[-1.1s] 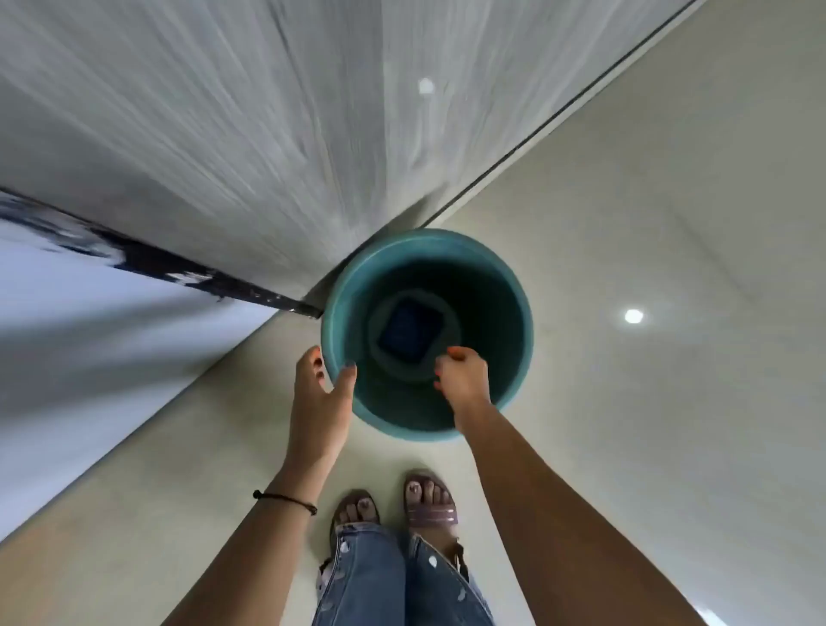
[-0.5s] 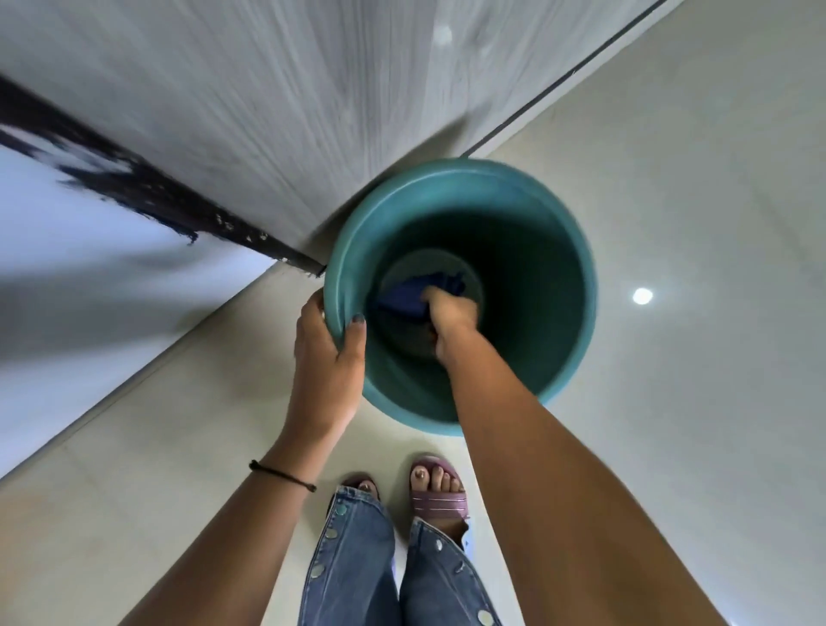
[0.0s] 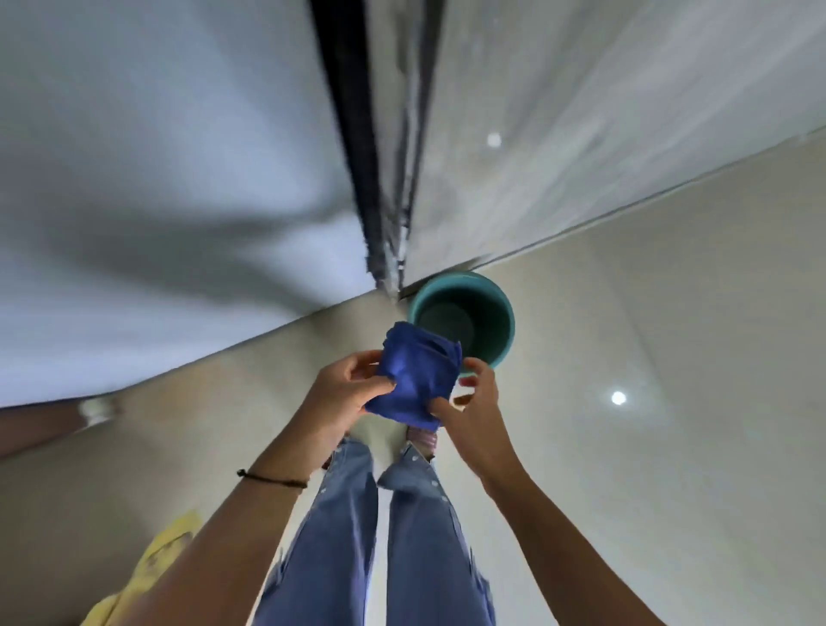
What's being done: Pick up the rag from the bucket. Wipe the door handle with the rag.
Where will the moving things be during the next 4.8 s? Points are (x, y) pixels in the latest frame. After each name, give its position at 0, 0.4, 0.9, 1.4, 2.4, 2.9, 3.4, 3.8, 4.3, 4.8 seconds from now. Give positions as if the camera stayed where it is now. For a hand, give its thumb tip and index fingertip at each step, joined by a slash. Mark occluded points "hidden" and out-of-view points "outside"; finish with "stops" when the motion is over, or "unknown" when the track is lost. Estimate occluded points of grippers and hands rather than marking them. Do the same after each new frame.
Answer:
blue rag: (416, 374) outside hidden hidden hidden hidden hidden hidden hidden hidden
left hand: (398, 391)/(397, 365) outside unknown
right hand: (433, 407)/(453, 368) outside unknown

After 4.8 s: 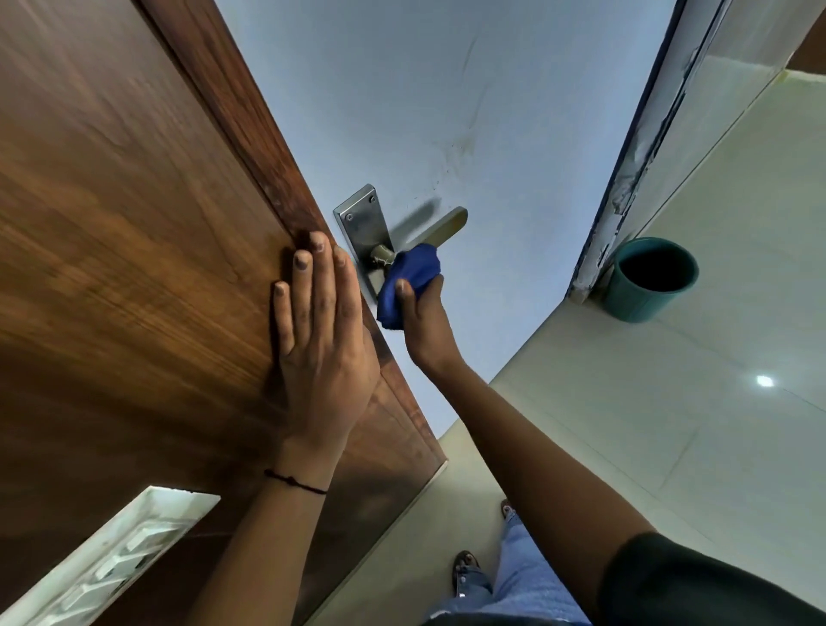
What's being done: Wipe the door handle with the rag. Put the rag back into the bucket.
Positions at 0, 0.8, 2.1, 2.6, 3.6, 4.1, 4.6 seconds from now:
blue rag: (407, 283) (439, 233) (412, 292) (395, 265) (645, 236) outside (764, 188)
left hand: (349, 305)/(332, 251) (369, 308)/(350, 249) (371, 307)/(357, 246) (366, 305)/(356, 244) (646, 253)/(622, 210) outside (742, 182)/(747, 182)
right hand: (399, 281)/(405, 281) (462, 235)/(445, 200) (417, 316)/(414, 287) (421, 276)/(391, 238) (645, 256)/(643, 221) outside (773, 187)/(778, 188)

